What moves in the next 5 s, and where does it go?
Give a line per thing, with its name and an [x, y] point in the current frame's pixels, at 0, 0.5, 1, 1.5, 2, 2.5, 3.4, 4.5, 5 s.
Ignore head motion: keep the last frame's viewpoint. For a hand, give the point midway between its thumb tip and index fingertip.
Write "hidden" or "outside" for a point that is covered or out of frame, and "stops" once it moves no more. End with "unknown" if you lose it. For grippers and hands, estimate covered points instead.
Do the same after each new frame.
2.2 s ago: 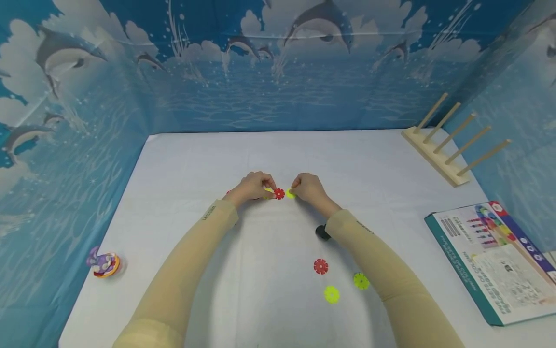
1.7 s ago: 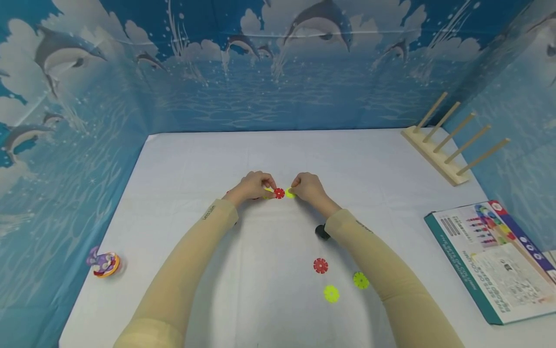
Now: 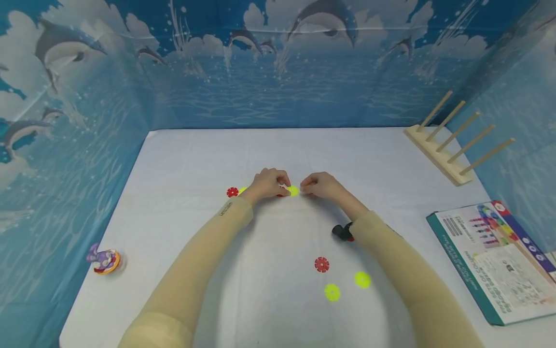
red snowflake disc: hidden [349, 235] [349, 235] [348, 235] [349, 234] [345, 230] [306, 190] stops
right hand: [310, 188] [344, 210] [355, 232] [354, 237] [355, 236] [352, 229] [317, 187] stops

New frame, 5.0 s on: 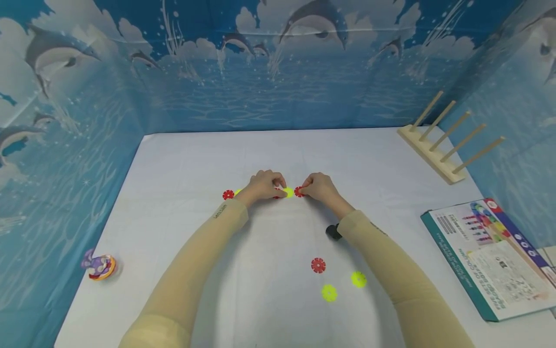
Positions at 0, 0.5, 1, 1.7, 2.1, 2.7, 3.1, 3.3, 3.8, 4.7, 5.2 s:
yellow snowflake disc: [359, 279] [359, 279] [359, 279] [359, 279] [359, 279] [359, 279] [358, 279] [358, 279] [357, 280] [322, 201] [312, 191]
left hand: [294, 192] [300, 191] [306, 192] stops
right hand: [311, 191] [311, 191] [311, 191] [314, 189] [331, 213] [362, 274] [365, 279] [365, 280] [365, 281] [333, 200] [323, 189]

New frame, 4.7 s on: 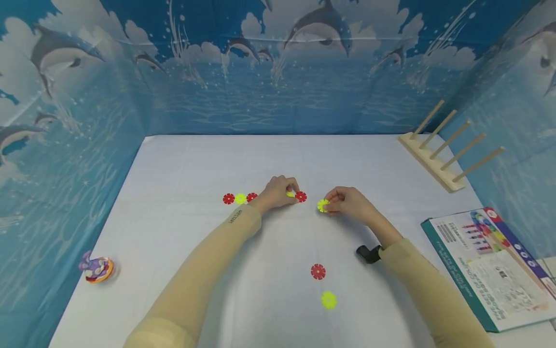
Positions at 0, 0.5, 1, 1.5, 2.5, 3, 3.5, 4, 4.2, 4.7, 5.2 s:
yellow snowflake disc: [323, 206] [313, 196] stops
left hand: [307, 197] [306, 197] [306, 197] [307, 197] [318, 196] stops
right hand: [334, 205] [324, 194] [323, 195] [323, 195] [323, 195] [324, 193] [330, 203] [341, 265] [339, 282] [333, 273] [325, 272]

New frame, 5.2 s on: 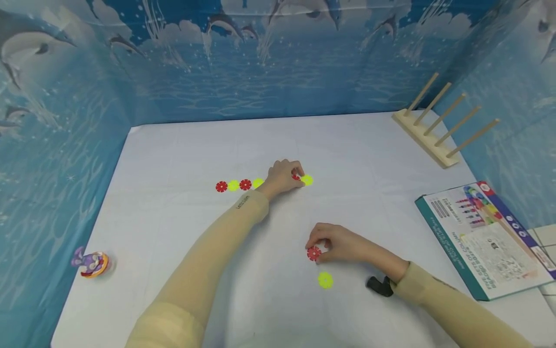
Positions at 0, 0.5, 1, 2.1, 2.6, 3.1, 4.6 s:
red snowflake disc: [314, 253] [314, 253] [318, 245] [318, 177] stops
left hand: [312, 180] [312, 180] [312, 181] [312, 181] [312, 181] [312, 180] [327, 178]
right hand: [320, 256] [321, 257] [325, 245] [329, 174] stops

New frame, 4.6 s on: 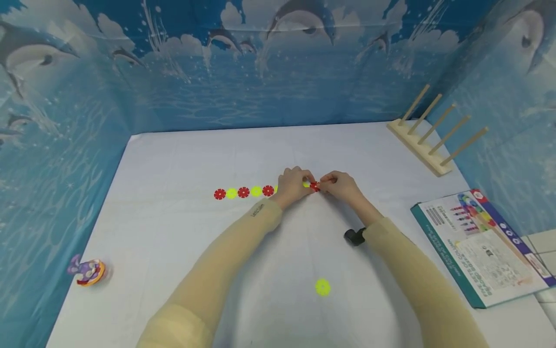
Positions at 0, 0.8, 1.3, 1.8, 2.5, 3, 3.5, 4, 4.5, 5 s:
yellow snowflake disc: [323, 287] [323, 287] [322, 286] [322, 286] [325, 288] [329, 208] [328, 182] stops
right hand: [329, 184] [330, 269] [328, 285] [329, 287] [335, 284] [340, 206] [340, 180] [339, 182] [339, 184] [334, 184]

